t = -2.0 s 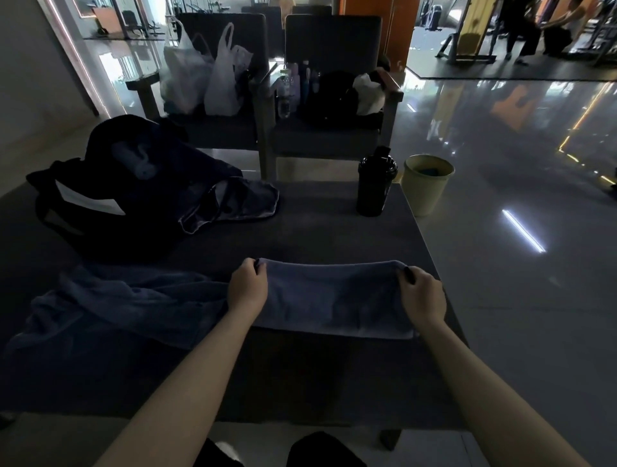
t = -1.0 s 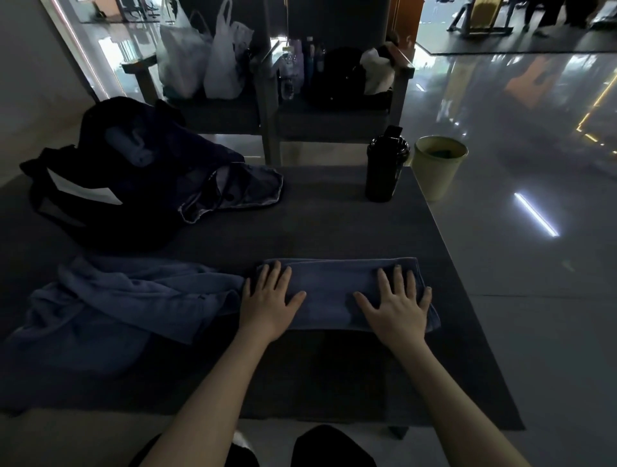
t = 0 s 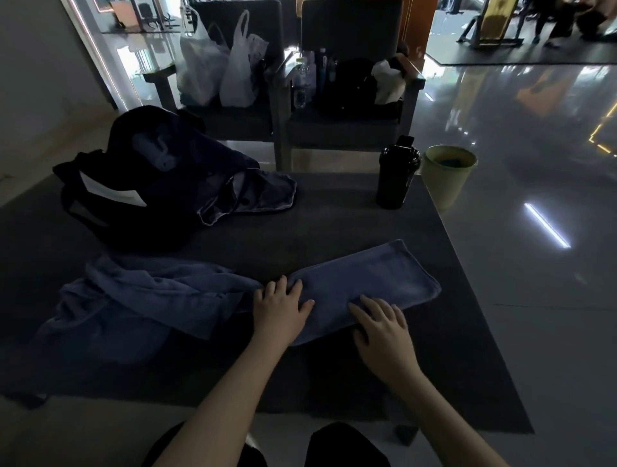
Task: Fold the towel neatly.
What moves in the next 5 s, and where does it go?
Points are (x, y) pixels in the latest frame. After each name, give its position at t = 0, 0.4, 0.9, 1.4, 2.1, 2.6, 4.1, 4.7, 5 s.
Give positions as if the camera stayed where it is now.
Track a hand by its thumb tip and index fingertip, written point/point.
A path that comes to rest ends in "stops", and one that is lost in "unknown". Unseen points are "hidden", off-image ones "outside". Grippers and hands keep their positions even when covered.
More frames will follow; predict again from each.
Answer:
blue towel: (349, 287) (347, 300) (358, 316) (363, 306) (365, 294) (359, 299) (315, 328) (265, 241) (261, 233)
blue towel with Yoga Fitness print: (147, 301) (147, 301) (147, 301) (147, 301) (147, 301) (147, 301) (147, 301) (163, 298) (155, 289)
left hand: (310, 297)/(297, 276) (304, 328)/(294, 313) (341, 364)/(337, 345) (343, 311)/(342, 314) (346, 296)/(328, 268) (342, 299)/(336, 278) (283, 291)/(285, 270) (207, 281)/(201, 268) (185, 268)/(191, 273)
right hand: (356, 332)/(353, 309) (338, 381)/(326, 356) (384, 334)/(390, 355) (378, 331)/(389, 320) (390, 284)/(405, 269) (369, 298)/(377, 272) (334, 308)/(329, 307) (275, 229)/(272, 229) (267, 212)/(262, 212)

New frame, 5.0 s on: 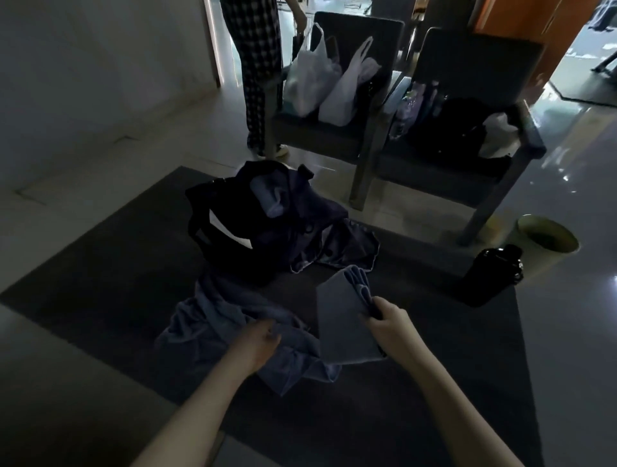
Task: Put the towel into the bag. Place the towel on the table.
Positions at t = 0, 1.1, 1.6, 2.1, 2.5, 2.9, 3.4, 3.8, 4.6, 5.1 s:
blue towel: (347, 318) (253, 194) (246, 194) (232, 189) (250, 199) (243, 189) stops
blue towel with Yoga Fitness print: (246, 332) (226, 311) (226, 311) (226, 311) (226, 311) (226, 311) (232, 318) (253, 345) (273, 347) (272, 341)
dark navy gym bag: (268, 221) (262, 198) (274, 218) (275, 213) (269, 205) (263, 207) (255, 215) stops
left hand: (277, 330)/(279, 331) (193, 183)/(200, 191) (230, 184)/(232, 180) (221, 159)/(227, 162) (221, 153)/(222, 156) (215, 168)/(220, 168) (197, 258)/(201, 249) (232, 350)/(228, 329) (264, 351)/(251, 329) (264, 350)/(253, 325)
right hand: (364, 315)/(358, 311) (262, 185)/(255, 172) (254, 184)/(250, 181) (248, 179)/(243, 176) (234, 217)/(238, 209) (221, 214)/(223, 198) (224, 281)/(227, 278) (274, 385)/(285, 375) (306, 390)/(324, 363) (312, 392)/(320, 360)

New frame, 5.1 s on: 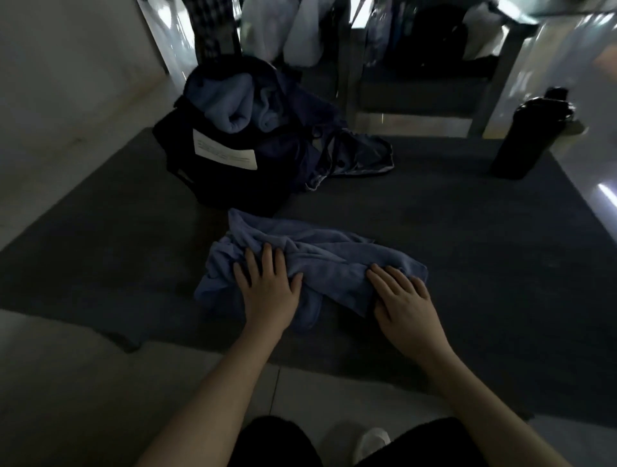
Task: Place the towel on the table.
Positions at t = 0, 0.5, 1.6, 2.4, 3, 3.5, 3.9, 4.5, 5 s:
blue towel with Yoga Fitness print: (304, 268) (321, 280) (458, 325) (400, 301) (413, 291) (417, 287) (436, 282) (434, 267) (449, 260)
left hand: (299, 272)/(278, 252) (344, 307)/(350, 286) (413, 234)/(416, 258) (376, 208)/(372, 190) (377, 232)/(369, 215) (386, 252)/(369, 256) (357, 201)/(355, 206) (380, 271)/(378, 276) (421, 293)/(423, 273)
right hand: (371, 297)/(369, 262) (403, 336)/(400, 304) (593, 252)/(602, 284) (447, 253)/(447, 254) (466, 241)/(468, 221) (441, 293)/(443, 288) (535, 258)/(520, 244) (457, 321)/(448, 323) (478, 306)/(486, 292)

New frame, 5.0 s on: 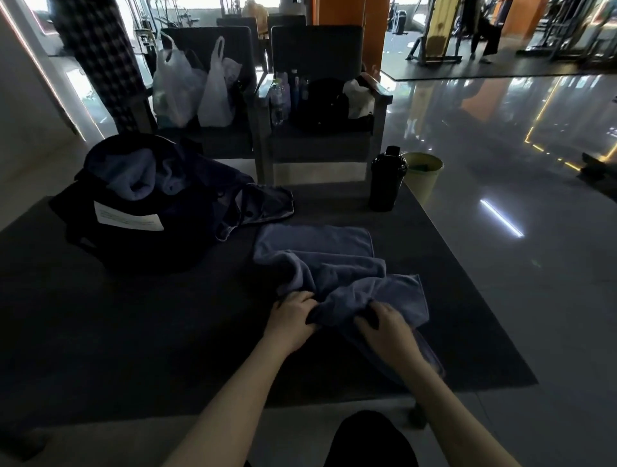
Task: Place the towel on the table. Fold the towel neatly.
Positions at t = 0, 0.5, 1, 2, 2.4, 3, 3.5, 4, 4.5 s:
blue towel with Yoga Fitness print: (342, 284) (339, 285) (334, 299) (335, 308) (333, 329) (308, 411) (313, 405) (314, 352) (316, 331)
left hand: (318, 316)/(319, 299) (308, 279)/(305, 287) (333, 320)/(327, 318) (338, 369)/(339, 375) (271, 313)/(273, 325) (176, 367)/(184, 388) (187, 376)/(196, 392) (226, 314)/(230, 330) (258, 304)/(249, 285)
right hand: (357, 318)/(365, 305) (388, 357)/(384, 342) (393, 319)/(394, 300) (415, 354)/(410, 362) (420, 361)/(423, 369) (415, 422)/(402, 428) (441, 370)/(422, 361) (404, 308)/(395, 293) (360, 316)/(359, 298)

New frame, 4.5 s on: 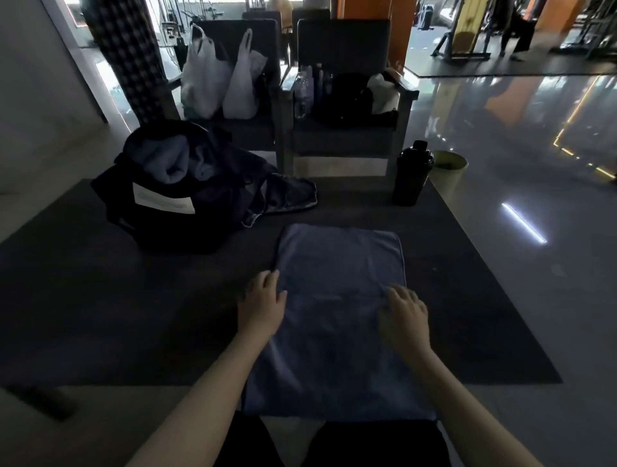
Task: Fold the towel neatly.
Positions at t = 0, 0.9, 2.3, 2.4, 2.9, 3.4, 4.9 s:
blue towel with Yoga Fitness print: (337, 318) (336, 288) (342, 302) (342, 299) (347, 311) (342, 313) (353, 315)
left hand: (283, 288)/(274, 270) (305, 269)/(292, 251) (299, 226)/(300, 227) (304, 216)/(308, 219) (299, 303)/(302, 304) (305, 304)/(310, 299) (288, 305)/(288, 304)
right hand: (382, 305)/(382, 289) (370, 275)/(373, 265) (366, 282)/(371, 262) (365, 282)/(371, 262) (378, 289)/(390, 269) (360, 241)/(359, 236) (432, 315)/(424, 316)

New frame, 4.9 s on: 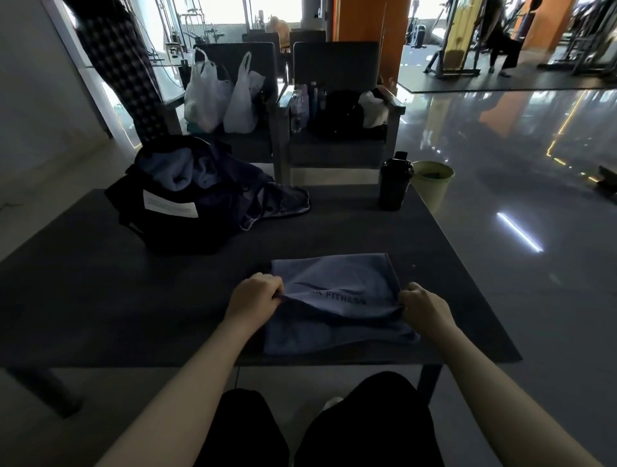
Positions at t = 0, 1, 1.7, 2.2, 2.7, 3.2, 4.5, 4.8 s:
left hand: (280, 293)/(279, 293) (284, 335)/(281, 312) (271, 340)/(264, 325) (264, 348)/(262, 333) (282, 349)/(288, 320) (277, 354)/(280, 330) (272, 325)/(273, 329) (273, 289)/(274, 299)
right hand: (408, 303)/(402, 305) (414, 345)/(407, 326) (404, 341)/(406, 335) (426, 352)/(424, 336) (404, 367)/(398, 350) (410, 347)/(409, 345) (417, 335)/(412, 326) (416, 311)/(408, 308)

